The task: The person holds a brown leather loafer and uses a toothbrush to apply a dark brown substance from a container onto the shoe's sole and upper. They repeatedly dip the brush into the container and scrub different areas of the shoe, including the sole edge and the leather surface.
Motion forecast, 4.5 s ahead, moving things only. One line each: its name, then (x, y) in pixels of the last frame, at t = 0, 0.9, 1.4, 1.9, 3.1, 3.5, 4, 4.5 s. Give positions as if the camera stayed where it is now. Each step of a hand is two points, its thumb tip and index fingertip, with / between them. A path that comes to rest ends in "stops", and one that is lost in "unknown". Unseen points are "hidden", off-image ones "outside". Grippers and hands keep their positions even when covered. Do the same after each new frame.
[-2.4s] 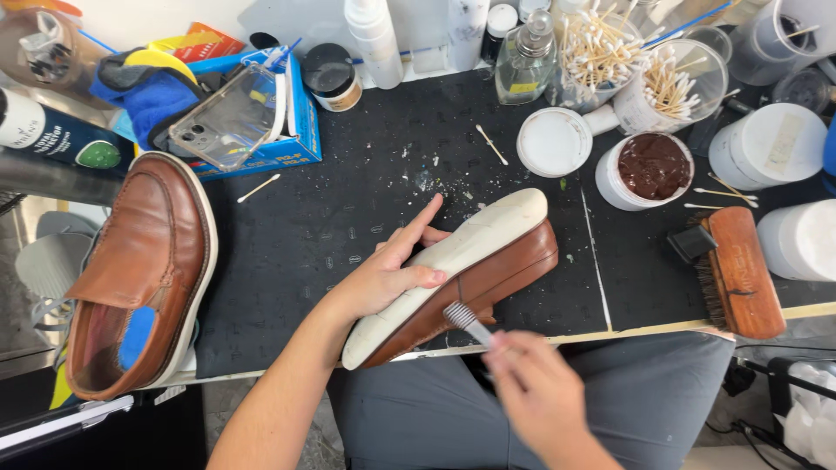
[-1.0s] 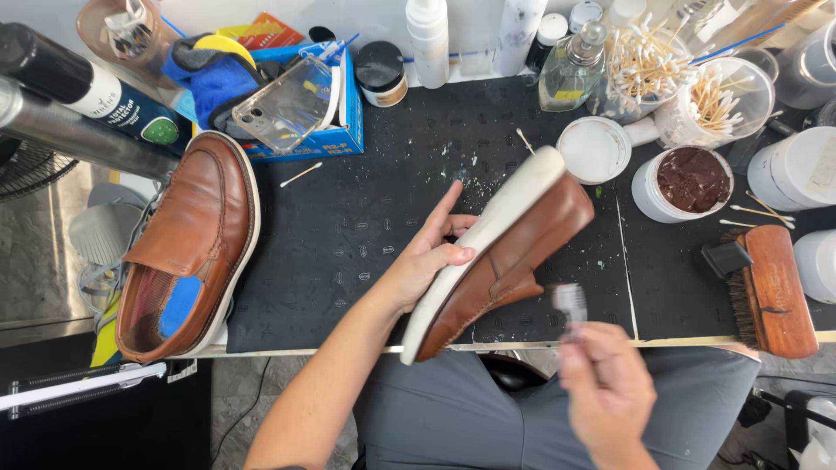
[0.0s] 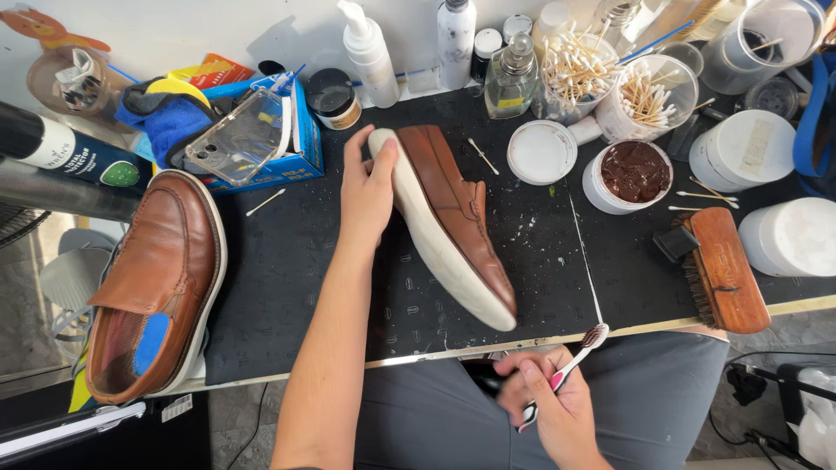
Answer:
brown leather loafer with white sole: (441, 225) (445, 264) (440, 274) (433, 260) (443, 277) stops
white, black and pink toothbrush: (562, 376) (600, 278) (608, 272) (684, 229) (538, 308) (554, 270) (531, 278) (495, 306)
left hand: (390, 143)/(371, 126) (381, 327)/(307, 239) (375, 314)/(307, 257) (398, 336)/(313, 262) (396, 332)/(324, 268) (397, 335)/(333, 271) (398, 336)/(328, 273) (392, 327)/(328, 287)
right hand: (533, 368)/(545, 379) (596, 263)/(580, 269) (597, 259)/(587, 264) (688, 257)/(705, 239) (544, 325)/(547, 304) (559, 296)/(563, 279) (528, 303)/(533, 290) (514, 317)/(518, 309)

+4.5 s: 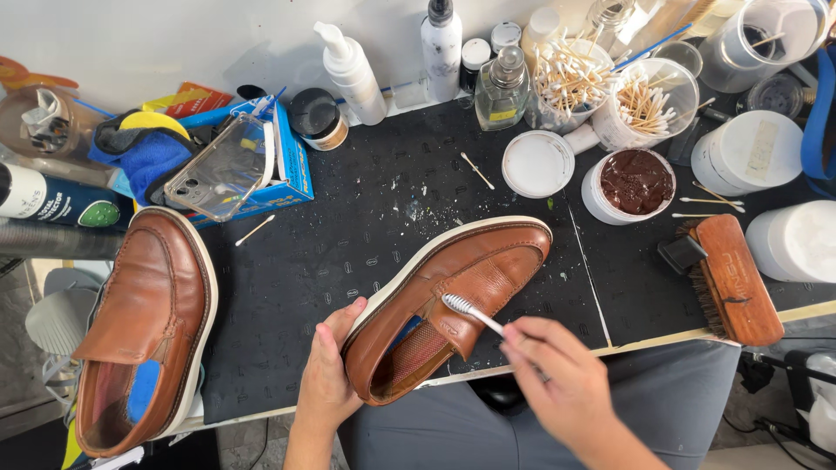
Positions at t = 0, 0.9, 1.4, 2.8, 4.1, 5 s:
white, black and pink toothbrush: (498, 328) (524, 305) (550, 281) (488, 323) (678, 227) (549, 300)
left hand: (390, 352)/(319, 324) (394, 357)/(312, 318) (398, 365)/(307, 292) (392, 355)/(312, 325) (395, 360)/(336, 332) (395, 364)/(344, 327)
right hand: (518, 338)/(521, 330) (536, 318)/(537, 317) (540, 316)/(542, 309) (509, 333)/(513, 325) (684, 245)/(689, 236) (552, 321)/(553, 302)

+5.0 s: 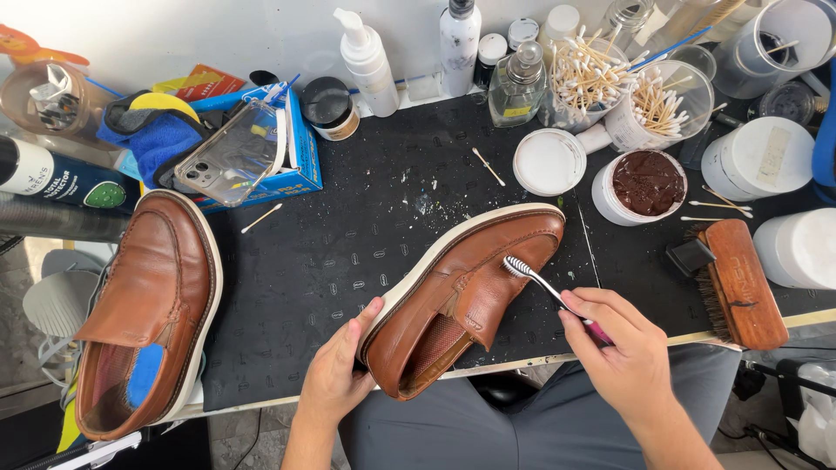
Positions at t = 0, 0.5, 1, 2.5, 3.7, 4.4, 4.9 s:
brown leather loafer with white sole: (456, 295) (457, 294) (457, 297) (459, 297) (459, 293) (455, 278) (451, 269)
white, black and pink toothbrush: (559, 299) (525, 315) (534, 298) (534, 311) (511, 337) (706, 225) (701, 233)
left hand: (399, 357)/(353, 317) (396, 355)/(350, 318) (401, 363)/(352, 315) (425, 333)/(363, 242) (424, 322)/(361, 241) (423, 313)/(340, 236) (422, 310)/(341, 235)
right hand: (561, 320)/(563, 301) (547, 327)/(546, 313) (547, 308)/(543, 295) (537, 327)/(540, 313) (530, 338)/(528, 325) (721, 246)/(727, 234) (698, 252)/(707, 239)

